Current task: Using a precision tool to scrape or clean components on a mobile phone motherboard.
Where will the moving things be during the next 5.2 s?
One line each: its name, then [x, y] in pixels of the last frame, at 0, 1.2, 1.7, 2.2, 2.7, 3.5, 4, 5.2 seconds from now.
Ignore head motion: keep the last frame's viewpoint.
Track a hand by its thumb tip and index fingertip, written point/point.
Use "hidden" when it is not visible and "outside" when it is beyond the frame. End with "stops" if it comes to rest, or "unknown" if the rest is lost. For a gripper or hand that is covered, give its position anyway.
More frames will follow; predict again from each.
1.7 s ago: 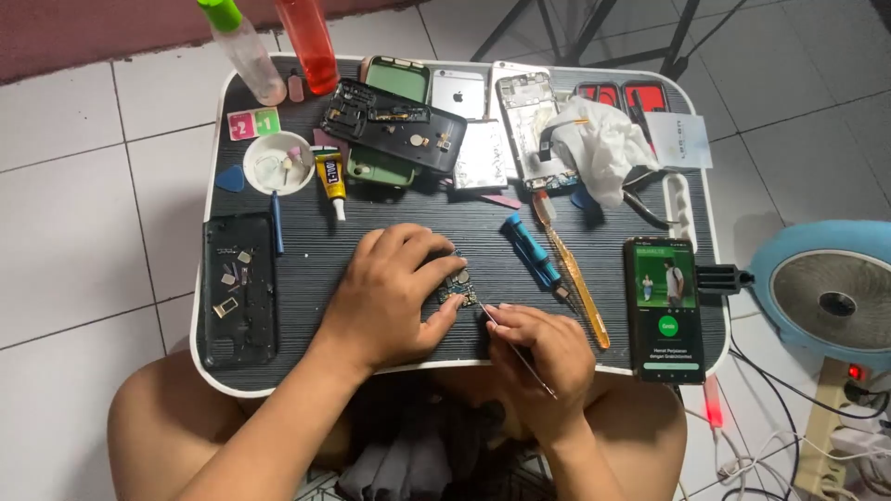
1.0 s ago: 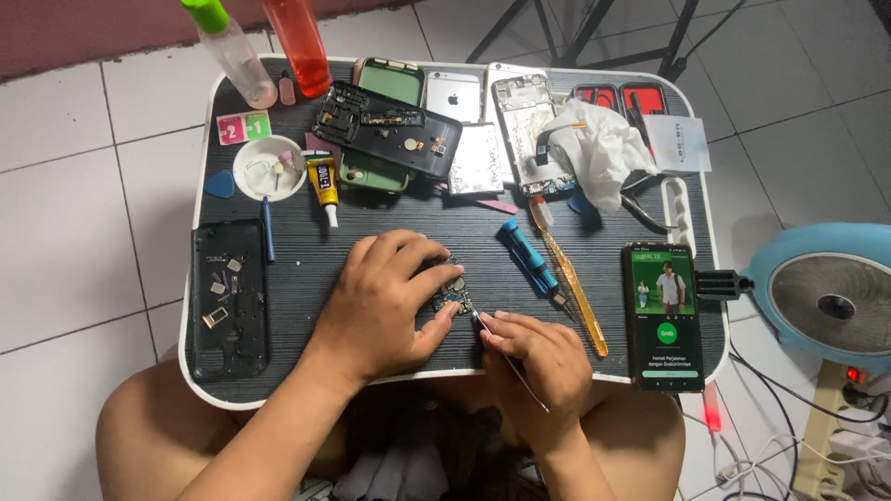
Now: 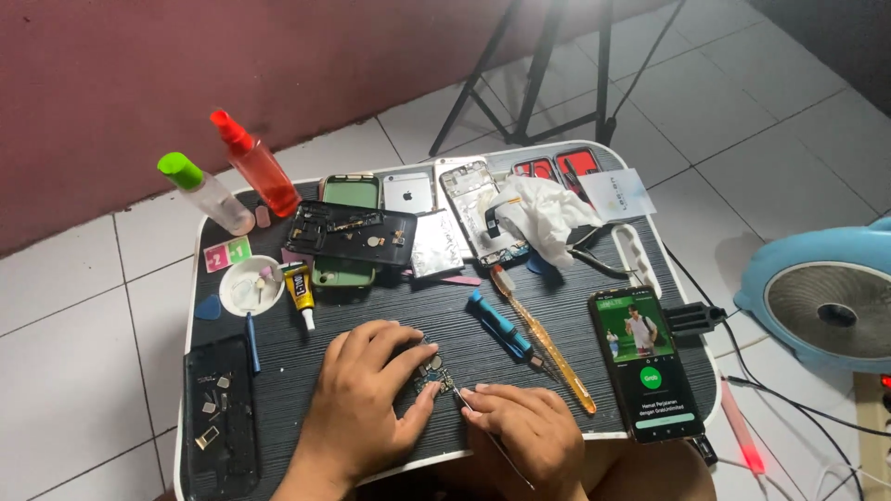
thin metal precision knife: [494, 440] [509, 431] [510, 431] [513, 434] [721, 406] [517, 434] [504, 431] [506, 434]
left hand: [434, 386]/[433, 349] [455, 384]/[451, 346] [455, 385]/[451, 344] [455, 384]/[451, 346] [456, 383]/[450, 345] [446, 377]/[439, 333] stops
right hand: [470, 413]/[473, 421] [485, 404]/[493, 417] [484, 406]/[494, 421] [485, 408]/[487, 413] [695, 394]/[695, 383] [496, 417]/[484, 399] [484, 413]/[488, 413] [483, 403]/[497, 421]

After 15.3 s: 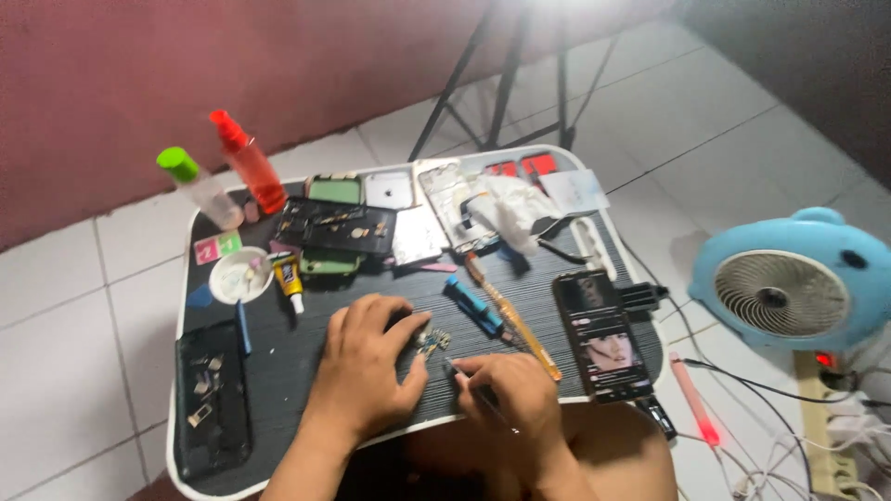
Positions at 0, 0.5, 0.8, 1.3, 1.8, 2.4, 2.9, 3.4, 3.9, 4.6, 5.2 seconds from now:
right hand: [460, 377]/[475, 392] [461, 362]/[474, 375] [459, 365]/[474, 382] [462, 366]/[473, 379] [463, 363]/[475, 380] [460, 366]/[472, 381] [462, 366]/[472, 380] [460, 368]/[473, 381] [458, 364]/[471, 382] [459, 362]/[475, 384] [461, 363]/[473, 374]

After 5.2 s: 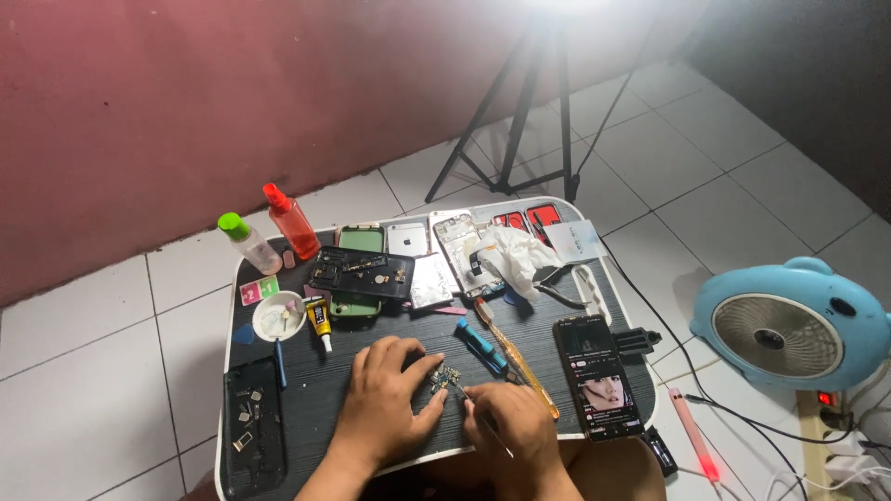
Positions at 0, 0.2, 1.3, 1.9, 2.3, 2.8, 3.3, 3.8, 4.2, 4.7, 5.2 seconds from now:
right hand: [468, 405]/[479, 415] [468, 406]/[467, 397] [465, 405]/[478, 411] [468, 404]/[481, 412] [468, 403]/[480, 409] [467, 403]/[479, 409] [468, 401]/[478, 405] [468, 400]/[475, 401] [466, 401]/[479, 405] stops

